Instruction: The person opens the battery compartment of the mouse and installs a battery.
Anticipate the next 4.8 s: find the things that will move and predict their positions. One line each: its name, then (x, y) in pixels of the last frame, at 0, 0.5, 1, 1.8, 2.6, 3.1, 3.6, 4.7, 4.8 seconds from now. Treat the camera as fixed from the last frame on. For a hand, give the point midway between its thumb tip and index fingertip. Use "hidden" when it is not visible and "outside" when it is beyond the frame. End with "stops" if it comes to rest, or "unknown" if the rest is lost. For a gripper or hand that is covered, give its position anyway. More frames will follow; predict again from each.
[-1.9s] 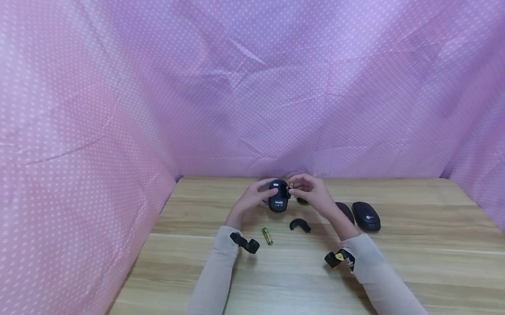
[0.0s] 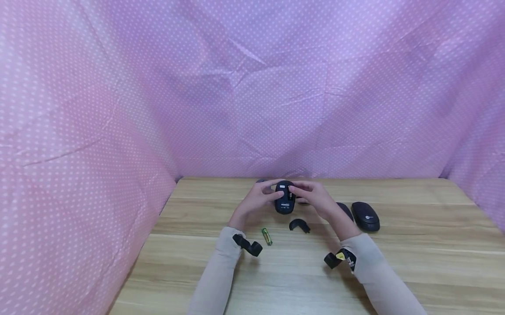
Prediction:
right hand: (289, 187) (291, 188) (292, 191) (291, 189) (289, 190) (291, 202) (294, 219) (295, 228) (295, 228)

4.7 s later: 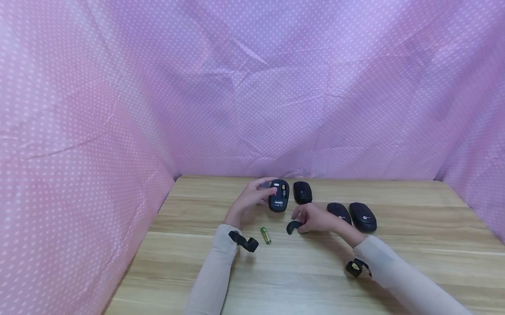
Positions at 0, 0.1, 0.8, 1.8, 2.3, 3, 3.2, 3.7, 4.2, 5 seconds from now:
curved black battery cover: (294, 226) (294, 227) (295, 226) (293, 196) (290, 184) (286, 182) stops
right hand: (294, 228) (294, 228) (295, 228) (292, 202) (289, 189) (287, 185) (286, 185) (286, 186) (287, 187) (288, 191)

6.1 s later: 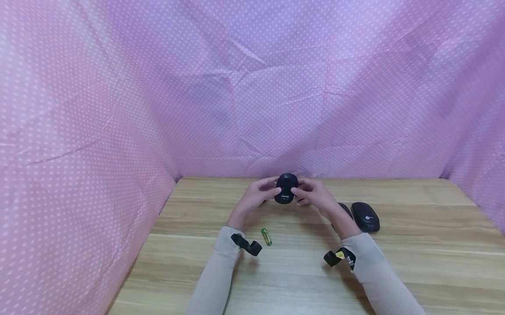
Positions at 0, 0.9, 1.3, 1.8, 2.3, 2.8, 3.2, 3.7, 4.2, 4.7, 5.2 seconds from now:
black wireless mouse: (286, 189) (284, 179) (283, 179) (282, 180) (282, 186) (283, 189) stops
right hand: (290, 188) (289, 183) (287, 183) (285, 184) (284, 190) (284, 193) (284, 194) (284, 195) (279, 192) (267, 191) (262, 193)

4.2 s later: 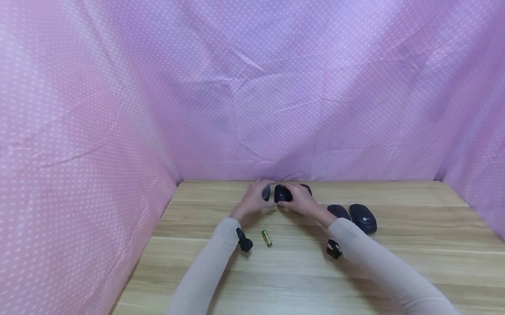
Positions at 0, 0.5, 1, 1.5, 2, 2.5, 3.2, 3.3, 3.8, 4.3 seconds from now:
gray and black wireless mouse: (265, 192) (265, 192) (259, 193) (259, 193) (260, 190) (265, 182) (273, 182) (274, 182) (275, 186) (276, 188)
left hand: (275, 195) (261, 193) (256, 197) (258, 197) (258, 193) (263, 184) (273, 178) stops
right hand: (278, 194) (266, 193) (262, 195) (263, 196) (264, 191) (270, 183) (280, 175) stops

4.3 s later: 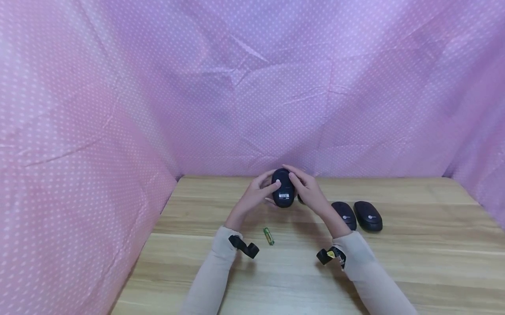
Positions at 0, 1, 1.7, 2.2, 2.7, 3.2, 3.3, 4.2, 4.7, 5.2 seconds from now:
gray and black wireless mouse: (282, 188) (282, 190) (282, 192) (283, 195) (276, 193) (270, 190) stops
curved black battery cover: (282, 174) (281, 178) (282, 178) (285, 176) (289, 175) (291, 198) (291, 201) (293, 220) stops
left hand: (279, 178) (277, 180) (277, 181) (279, 185) (272, 183) (265, 180) stops
right hand: (285, 171) (283, 180) (283, 179) (287, 177) (290, 177) (291, 196) (291, 199) (292, 218) (294, 221) (287, 221)

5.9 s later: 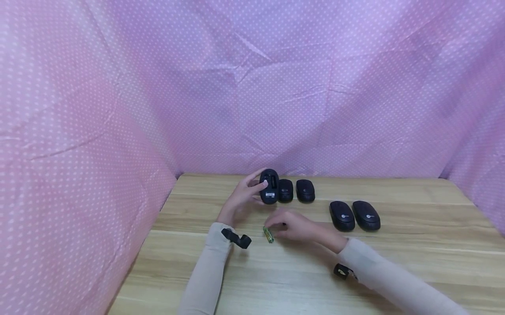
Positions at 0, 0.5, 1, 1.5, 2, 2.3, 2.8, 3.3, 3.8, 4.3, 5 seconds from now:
gray and black wireless mouse: (269, 186) (269, 185) (268, 185) (269, 186) (270, 185) (272, 187) (275, 189) (277, 189) stops
green AA battery: (268, 234) (268, 235) (272, 237) (269, 228) (274, 202) (277, 191) (283, 182) (283, 183) (283, 183) (284, 185) (285, 186)
left hand: (264, 177) (264, 176) (264, 175) (265, 176) (266, 176) (269, 177) (273, 179) (275, 179) stops
right hand: (268, 235) (265, 238) (267, 245) (266, 232) (270, 201) (277, 189) (282, 180) stops

